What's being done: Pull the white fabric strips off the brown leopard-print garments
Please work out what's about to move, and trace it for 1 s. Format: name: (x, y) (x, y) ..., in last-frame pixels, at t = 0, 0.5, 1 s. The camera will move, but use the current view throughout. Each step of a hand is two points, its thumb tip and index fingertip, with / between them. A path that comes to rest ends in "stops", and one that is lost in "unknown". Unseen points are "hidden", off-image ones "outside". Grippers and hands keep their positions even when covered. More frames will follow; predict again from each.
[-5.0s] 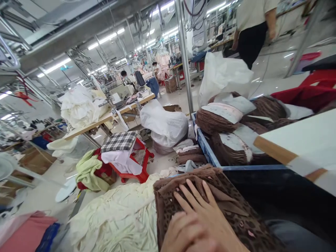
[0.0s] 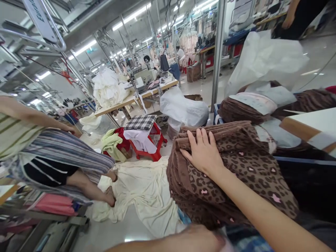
stack of brown leopard-print fabric: (228, 176) (241, 180) (239, 171)
white fabric strip: (226, 245) (224, 205) (222, 166)
right hand: (183, 148)/(189, 131) (193, 137)/(194, 128) (209, 138)/(203, 144)

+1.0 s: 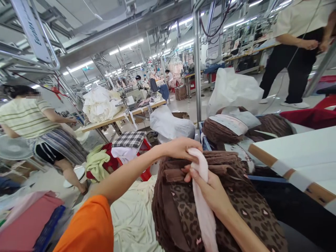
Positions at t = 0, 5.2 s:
stack of brown leopard-print fabric: (218, 206) (172, 163)
white fabric strip: (203, 200) (171, 167)
left hand: (197, 161)/(201, 153) (160, 154)/(174, 164)

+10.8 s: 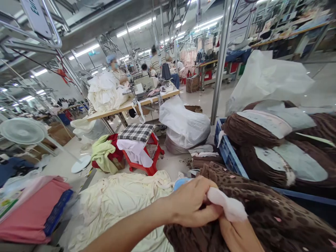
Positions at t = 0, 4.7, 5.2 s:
stack of brown leopard-print fabric: (249, 213) (208, 199) (228, 207)
white fabric strip: (227, 204) (185, 173) (197, 189)
left hand: (221, 209)/(218, 195) (174, 162)/(182, 182) (194, 214)/(195, 193)
right hand: (211, 202)/(204, 197) (190, 203)/(188, 209) (189, 190)/(196, 208)

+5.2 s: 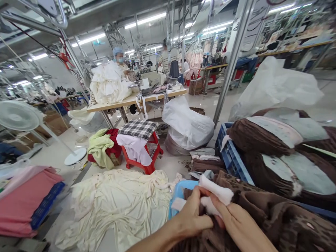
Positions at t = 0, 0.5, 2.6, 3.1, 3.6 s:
stack of brown leopard-print fabric: (255, 220) (275, 232) (257, 225) (256, 228) (253, 227)
white fabric strip: (214, 195) (215, 195) (216, 215) (213, 208) (211, 206)
left hand: (212, 224)/(210, 200) (213, 214)/(214, 204) (222, 212)/(209, 212) (219, 207)/(210, 211) (217, 206)/(211, 211)
right hand: (207, 196)/(212, 217) (217, 191)/(207, 190) unknown

